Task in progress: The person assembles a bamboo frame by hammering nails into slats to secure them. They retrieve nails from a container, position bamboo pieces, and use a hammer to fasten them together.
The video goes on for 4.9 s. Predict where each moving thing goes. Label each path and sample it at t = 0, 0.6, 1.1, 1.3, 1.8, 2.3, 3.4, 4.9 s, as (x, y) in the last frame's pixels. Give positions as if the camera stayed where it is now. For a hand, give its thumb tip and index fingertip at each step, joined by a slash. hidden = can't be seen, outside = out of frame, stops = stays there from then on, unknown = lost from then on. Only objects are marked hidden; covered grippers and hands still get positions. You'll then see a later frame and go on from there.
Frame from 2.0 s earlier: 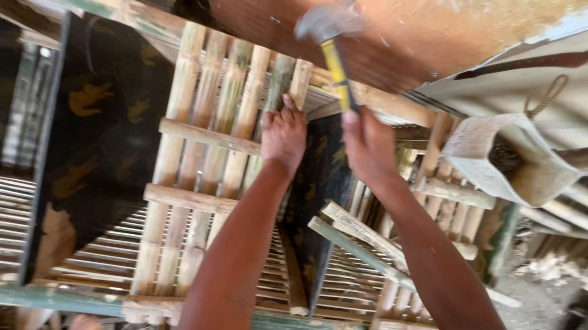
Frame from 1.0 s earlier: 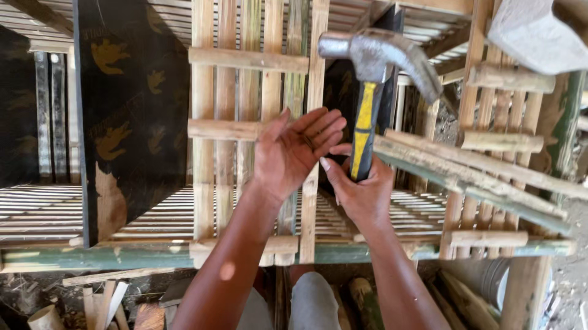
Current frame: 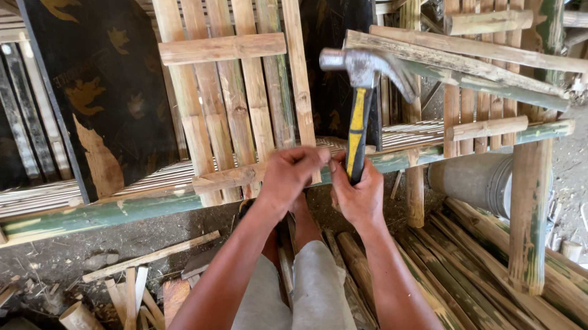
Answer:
claw hammer with yellow and black handle: (362, 99) (346, 186) (348, 203) (340, 199) (354, 198) (344, 211) (370, 232) (441, 143)
left hand: (322, 155)/(327, 159) (314, 178)/(311, 174) (308, 178)/(309, 172) (309, 180)/(310, 171) (305, 179)/(305, 171) (330, 125)/(296, 133) (329, 123)/(300, 135) (403, 54)/(383, 56)
right hand: (332, 167)/(333, 165) (341, 230)/(338, 228) (350, 246)/(349, 243) (351, 244)/(354, 249) (354, 240)/(355, 249) (350, 235)/(340, 250) (357, 256)/(352, 259) (412, 149)/(407, 159)

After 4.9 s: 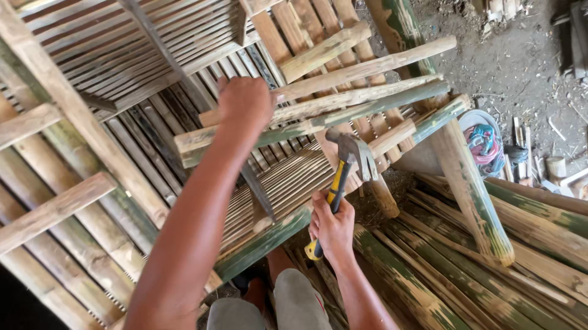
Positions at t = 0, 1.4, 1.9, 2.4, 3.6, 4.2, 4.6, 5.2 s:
claw hammer with yellow and black handle: (342, 176) (94, 199) (107, 200) (48, 209) outside outside outside outside
tan bamboo slat: (331, 80) (26, 230) (46, 218) outside (20, 224) hidden hidden outside
left hand: (272, 100)/(253, 110) (34, 213)/(56, 222) (45, 206)/(69, 211) outside/(24, 209) outside outside outside outside
right hand: (315, 195)/(316, 204) (88, 239)/(96, 210) (96, 240)/(108, 212) (43, 257)/(43, 234) outside outside outside outside/(30, 105)

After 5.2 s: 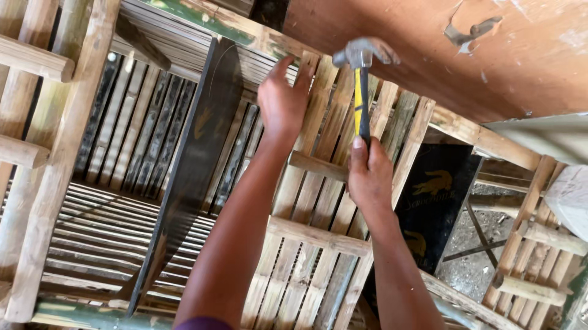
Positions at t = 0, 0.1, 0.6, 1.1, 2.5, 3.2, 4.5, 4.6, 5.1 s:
claw hammer with yellow and black handle: (361, 93) (364, 97) (355, 94) (359, 92) (361, 64) (288, 238) outside outside outside
tan bamboo slat: (301, 78) (278, 178) (274, 176) (273, 178) (275, 178) (262, 208) (255, 227) (256, 231) (259, 219)
left hand: (306, 70)/(295, 65) (309, 86)/(290, 85) (315, 88)/(312, 97) (316, 88)/(311, 101) (311, 80)/(302, 100) (232, 263)/(274, 249) (233, 310)/(232, 305) (234, 308)/(232, 303) (233, 304)/(235, 299)
right hand: (358, 138)/(357, 150) (359, 142)/(356, 154) (352, 138)/(355, 151) (362, 141)/(357, 157) (358, 118)/(361, 130) (260, 289)/(268, 276) outside outside outside

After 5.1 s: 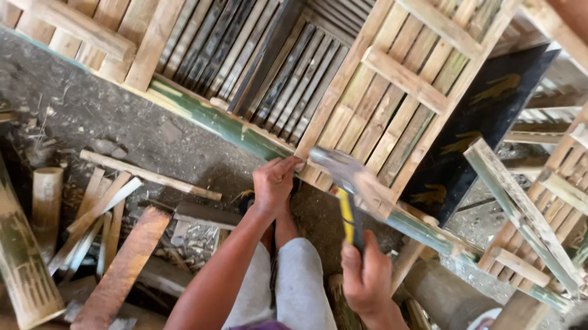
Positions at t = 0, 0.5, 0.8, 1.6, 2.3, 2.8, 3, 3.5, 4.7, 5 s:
claw hammer with yellow and black handle: (347, 206) (346, 198) (341, 202) (389, 221) (356, 243) (454, 217) (528, 224) (583, 219) (494, 192) (526, 248)
white plastic nail container: outside outside outside outside outside outside outside outside (418, 28) (437, 59)
tan bamboo slat: (343, 73) (347, 67) (345, 68) (349, 63) (344, 72) (410, 62) (410, 62) (410, 62) (410, 62) hidden
pale speckled bamboo slat: (533, 211) (533, 211) (533, 211) (533, 211) (533, 211) (533, 211) (533, 211) (533, 211) (533, 211) (494, 208)
green-sided bamboo slat: (518, 218) (518, 218) (518, 218) (518, 218) (518, 218) (518, 218) (518, 218) (518, 218) (518, 218) (494, 220)
left hand: (293, 164)/(297, 157) (299, 134)/(295, 125) (326, 139)/(303, 131) (324, 138)/(307, 132) (323, 137)/(312, 133) (345, 116)/(347, 128) (516, 140)/(486, 152) (580, 98)/(574, 93) (447, 95)/(449, 99) (460, 189)/(472, 185)
right hand: (342, 238)/(345, 234) (344, 237)/(344, 241) (339, 237)/(339, 243) (352, 236)/(350, 224) (338, 238)/(339, 230) (431, 225)/(431, 225) (501, 222)/(496, 223) (561, 215)/(550, 215) (470, 190)/(468, 195) (504, 246)/(505, 247)

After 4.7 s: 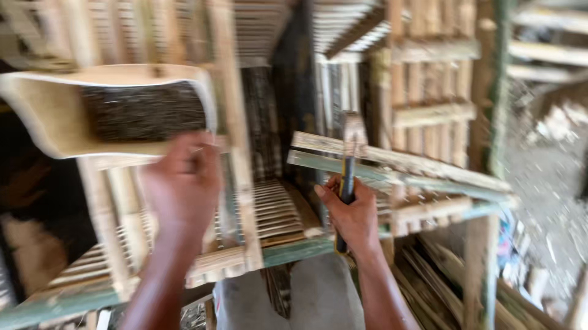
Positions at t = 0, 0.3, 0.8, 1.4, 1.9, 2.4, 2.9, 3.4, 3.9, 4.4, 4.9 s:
claw hammer with yellow and black handle: (349, 172) (432, 187) (454, 175) (444, 161) (432, 166) (441, 162) (431, 111) (467, 52) outside outside outside
white plastic nail container: (115, 110) (183, 106) stops
pale speckled bamboo slat: (402, 161) (386, 161) (396, 138) (342, 122) (343, 120) (339, 107) (339, 107) (339, 107) (332, 121) (334, 126) (334, 118)
green-sided bamboo slat: (400, 179) (389, 178) (429, 148) (481, 115) (477, 70) stops
left hand: (202, 146)/(211, 146) (346, 163)/(355, 150) (401, 172)/(379, 187) (369, 151)/(356, 171) (367, 150)/(358, 169) (365, 135)/(377, 132) (401, 106)/(422, 100) (423, 89)/(419, 83) outside outside outside
right hand: (324, 188)/(329, 190) (410, 198)/(413, 196) (430, 187)/(431, 171) (427, 173)/(429, 169) (415, 180)/(424, 165) (417, 181)/(417, 171) (420, 127)/(422, 119) (442, 73)/(435, 78) (464, 19)/(449, 10) (423, 27)/(416, 32) (422, 20)/(417, 28)

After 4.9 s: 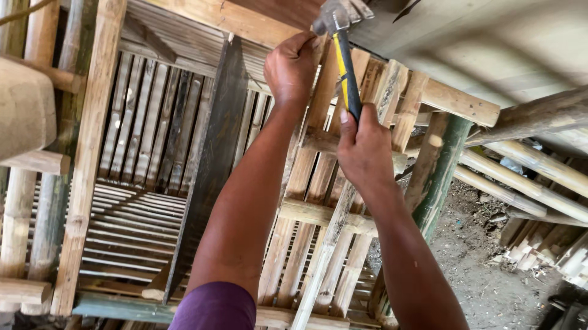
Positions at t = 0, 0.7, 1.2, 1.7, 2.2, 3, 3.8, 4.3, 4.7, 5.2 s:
claw hammer with yellow and black handle: (345, 64) (359, 99) (360, 92) (460, 104) (338, 79) (337, 106) (356, 104) (381, 51) (338, 111) (340, 129)
pale speckled bamboo slat: (287, 165) (276, 178) (279, 177) (284, 179) (286, 176) (293, 184) (292, 183) (290, 178) (288, 179) (282, 177)
left hand: (310, 41)/(311, 38) (318, 88)/(308, 103) (323, 88)/(314, 99) (328, 84)/(318, 95) (323, 83)/(312, 101) (316, 102)/(312, 107) (318, 108)/(310, 106) (316, 108)/(305, 126) (319, 102)/(311, 111) (316, 97)/(304, 119)
right hand: (348, 116)/(349, 121) (350, 140)/(347, 153) (356, 145)/(349, 147) (363, 126)/(359, 114) (339, 128)/(338, 138) (373, 126)/(384, 106) (403, 105)/(405, 79) (412, 88)/(420, 63) (385, 118)/(386, 93) (384, 119)/(371, 97)

